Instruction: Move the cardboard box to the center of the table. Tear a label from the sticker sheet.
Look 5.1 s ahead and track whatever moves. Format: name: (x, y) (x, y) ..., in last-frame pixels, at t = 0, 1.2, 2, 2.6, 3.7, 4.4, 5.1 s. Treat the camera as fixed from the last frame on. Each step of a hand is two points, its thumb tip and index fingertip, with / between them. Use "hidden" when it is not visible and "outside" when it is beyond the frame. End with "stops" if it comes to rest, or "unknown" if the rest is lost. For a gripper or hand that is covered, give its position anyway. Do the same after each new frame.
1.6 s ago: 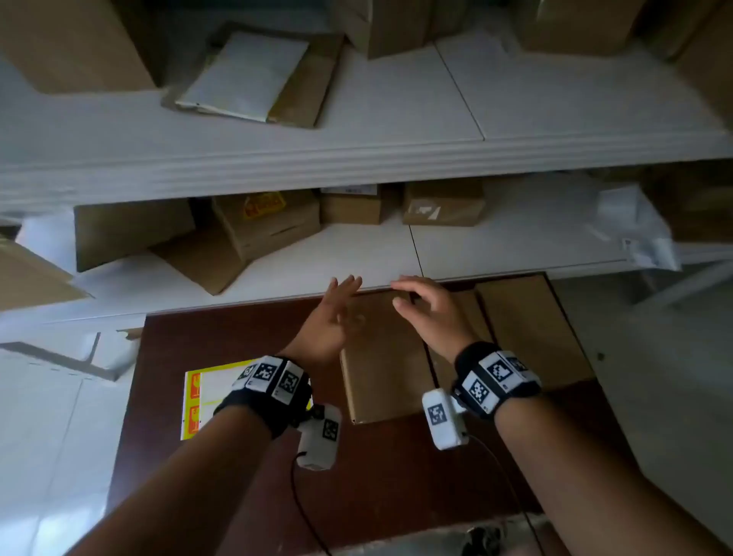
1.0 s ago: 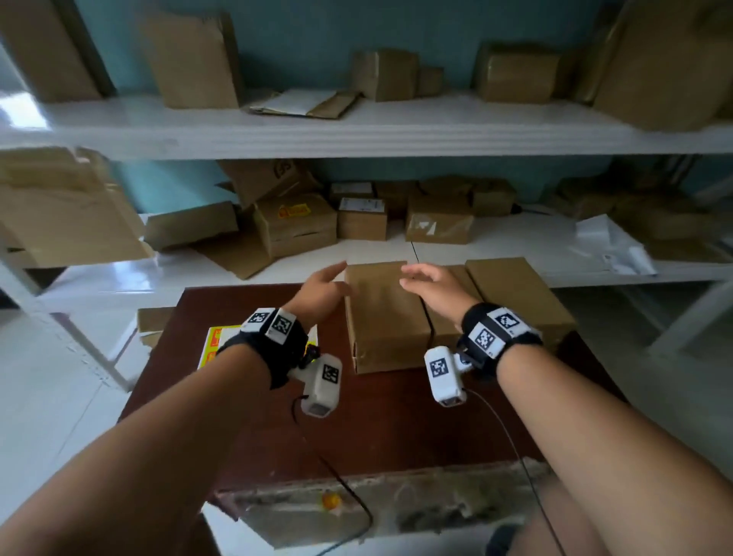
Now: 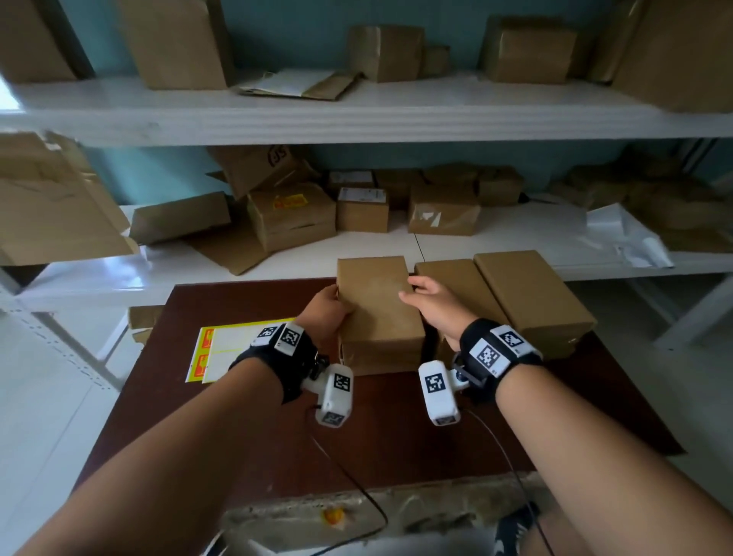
brown cardboard box: (378, 310) (368, 304) (362, 323) stops
white sticker backing sheet with yellow lines: (246, 346) (246, 346) (246, 346) (256, 349) (342, 275) (360, 251) (345, 246)
yellow and red fragile label: hidden hidden (289, 358) (281, 361) (374, 294) (390, 273) (372, 266)
left hand: (354, 306)/(356, 294) (368, 315)/(339, 292) (251, 329)/(235, 321) (238, 349)/(220, 315) (314, 270)/(307, 252) (343, 270)/(353, 267) (346, 278)/(350, 289)
right hand: (398, 290)/(405, 277) (377, 316)/(402, 285) (379, 319)/(400, 285) (376, 324)/(394, 288) (383, 282)/(379, 272) (403, 266)/(399, 259) (413, 258)/(426, 243)

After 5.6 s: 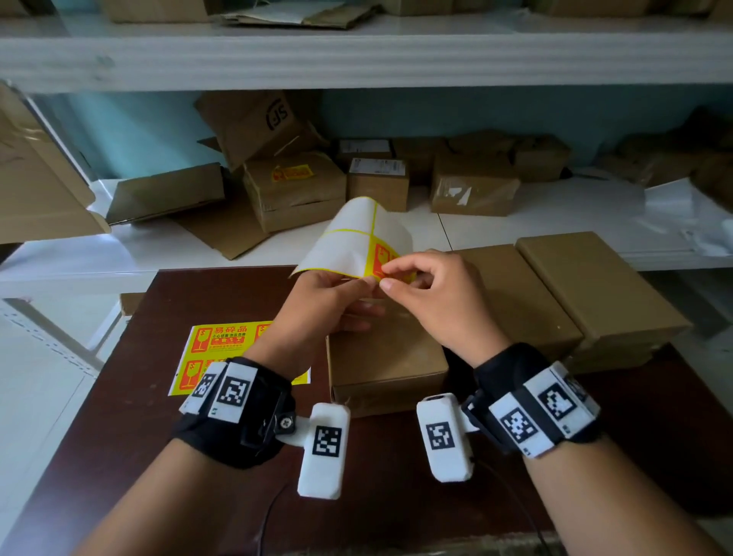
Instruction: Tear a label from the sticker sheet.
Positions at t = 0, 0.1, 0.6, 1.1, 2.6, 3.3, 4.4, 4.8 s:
white sticker backing sheet with yellow lines: (364, 235) (358, 232) (344, 241) (341, 262) (337, 246) (341, 247) (345, 246) (373, 248)
yellow and red fragile label: (387, 259) (383, 260) (378, 274) (389, 314) (385, 286) (387, 288) (397, 299) (402, 280)
left hand: (373, 278)/(382, 286) (374, 278)/(384, 286) (372, 287)/(383, 296) (375, 314)/(383, 324) (380, 295)/(387, 292) (381, 296)/(387, 303) (380, 297)/(389, 305) (372, 286)/(396, 296)
right hand: (382, 279)/(381, 271) (385, 280)/(381, 271) (383, 291)/(378, 277) (386, 353)/(378, 309) (387, 292)/(388, 287) (390, 294)/(386, 291) (396, 292)/(391, 295) (392, 295)/(391, 279)

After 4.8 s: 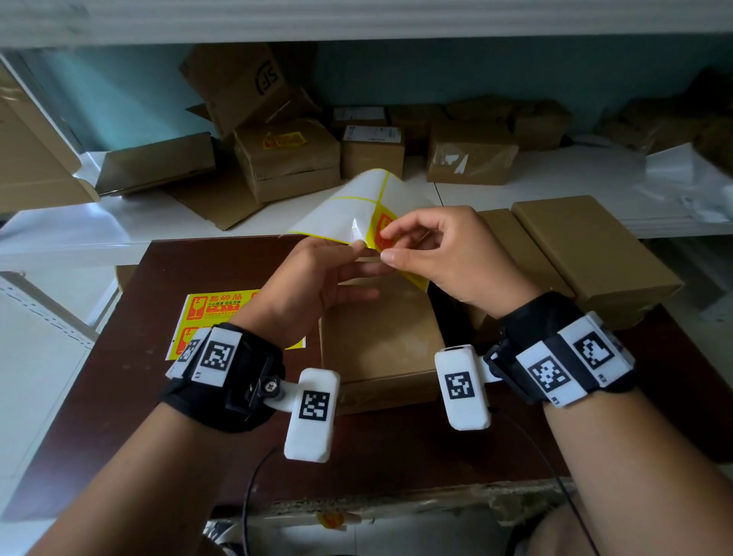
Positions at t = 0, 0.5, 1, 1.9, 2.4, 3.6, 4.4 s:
white sticker backing sheet with yellow lines: (364, 206) (332, 203) (328, 214) (330, 219) (340, 218) (371, 214) (371, 218)
yellow and red fragile label: (394, 241) (389, 255) (398, 267) (400, 273) (403, 268) (395, 253) (394, 248)
left hand: (363, 245)/(388, 255) (370, 252)/(380, 254) (372, 254)/(385, 256) (368, 259)/(378, 258) (365, 259)/(378, 257) (369, 252)/(374, 245) (377, 243)/(385, 251)
right hand: (383, 253)/(382, 237) (381, 257)/(379, 244) (385, 249)/(380, 250) (389, 249)/(383, 256) (400, 242)/(391, 247) (382, 248)/(377, 253) (383, 250)/(386, 256)

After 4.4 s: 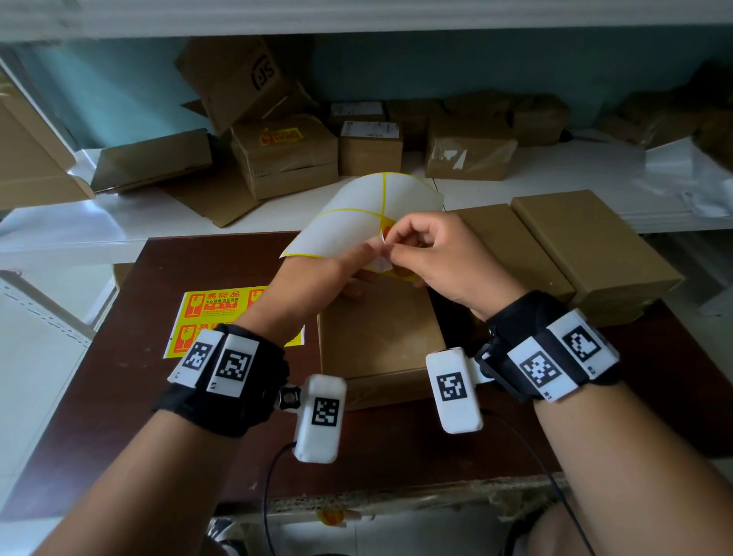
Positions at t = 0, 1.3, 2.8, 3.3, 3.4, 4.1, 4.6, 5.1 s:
white sticker backing sheet with yellow lines: (369, 213) (359, 206) (353, 208) (350, 211) (351, 211) (348, 210) (344, 211) (340, 211)
left hand: (375, 239)/(384, 246) (360, 225)/(363, 216) (358, 227)/(360, 216) (352, 227)/(354, 223) (352, 226)/(356, 219) (361, 233)/(363, 223) (354, 227)/(356, 221) (348, 226)/(352, 222)
right hand: (382, 246)/(385, 251) (389, 239)/(385, 239) (396, 233)/(392, 239) (401, 232)/(396, 237) (400, 231)/(396, 236) (400, 232)/(395, 236) (403, 229)/(397, 233) (407, 228)/(402, 232)

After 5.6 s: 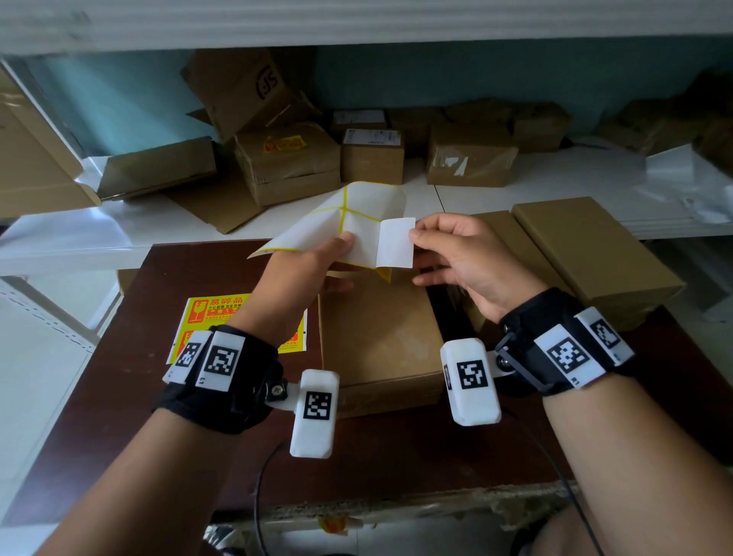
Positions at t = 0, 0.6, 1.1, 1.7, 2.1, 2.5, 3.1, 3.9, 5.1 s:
white sticker backing sheet with yellow lines: (340, 219) (340, 218) (340, 217) (332, 213) (327, 210) (322, 210) (314, 209) (305, 207) (266, 262)
yellow and red fragile label: (396, 243) (398, 241) (400, 242) (398, 243) (400, 242) (402, 241) (403, 239) (403, 236) (408, 234)
left hand: (347, 232)/(351, 231) (343, 232)/(346, 236) (339, 231)/(343, 236) (333, 230)/(337, 234) (328, 230)/(330, 234) (325, 227)/(327, 234) (312, 225)/(317, 236) (299, 223)/(306, 223) (258, 263)/(265, 268)
right hand: (411, 234)/(405, 238) (415, 233)/(409, 237) (419, 234)/(413, 238) (419, 239)/(413, 242) (423, 237)/(417, 240) (427, 234)/(423, 236) (432, 234)/(428, 235) (436, 235)/(430, 235) (430, 227)/(426, 230)

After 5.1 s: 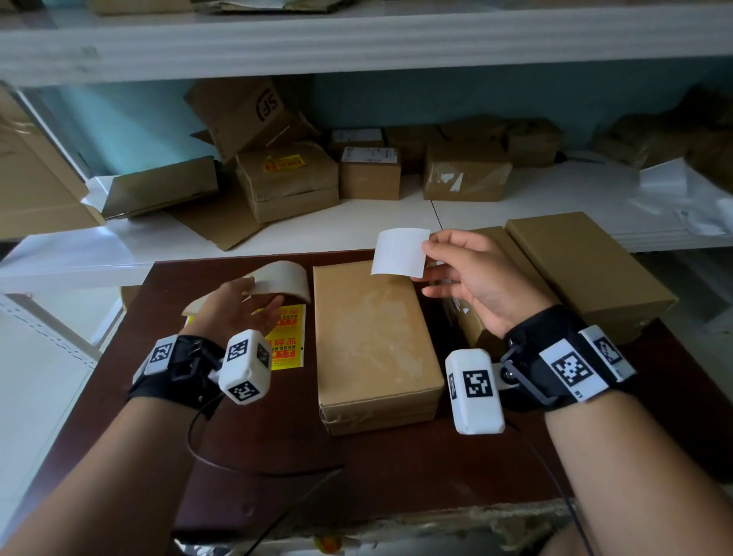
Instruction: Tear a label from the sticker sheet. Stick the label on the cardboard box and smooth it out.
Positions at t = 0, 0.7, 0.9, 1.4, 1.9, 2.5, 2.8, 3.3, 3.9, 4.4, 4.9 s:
white sticker backing sheet with yellow lines: (261, 282) (216, 298) stops
yellow and red fragile label: (401, 252) (395, 256) (387, 259) (383, 247) (375, 242) (352, 246) (362, 257) (359, 263) (364, 271) (363, 269) (366, 288)
left hand: (257, 280)/(263, 284) (286, 267)/(289, 293) (318, 240)/(331, 261) (363, 262)/(377, 256) (366, 266)/(359, 239) (331, 248)/(333, 248) (338, 252)/(344, 259) (330, 254)/(326, 260) (330, 269)/(329, 275) (328, 267)/(328, 269) (339, 288)/(327, 259)
right hand: (422, 245)/(418, 248) (415, 248)/(410, 252) (409, 250)/(403, 256) (389, 258)/(377, 260) (381, 264)/(364, 257) (409, 245)/(409, 232) (396, 260)/(398, 240) (394, 265)/(396, 244) (398, 265)/(400, 263) (397, 265)/(401, 266) (397, 284)/(403, 279)

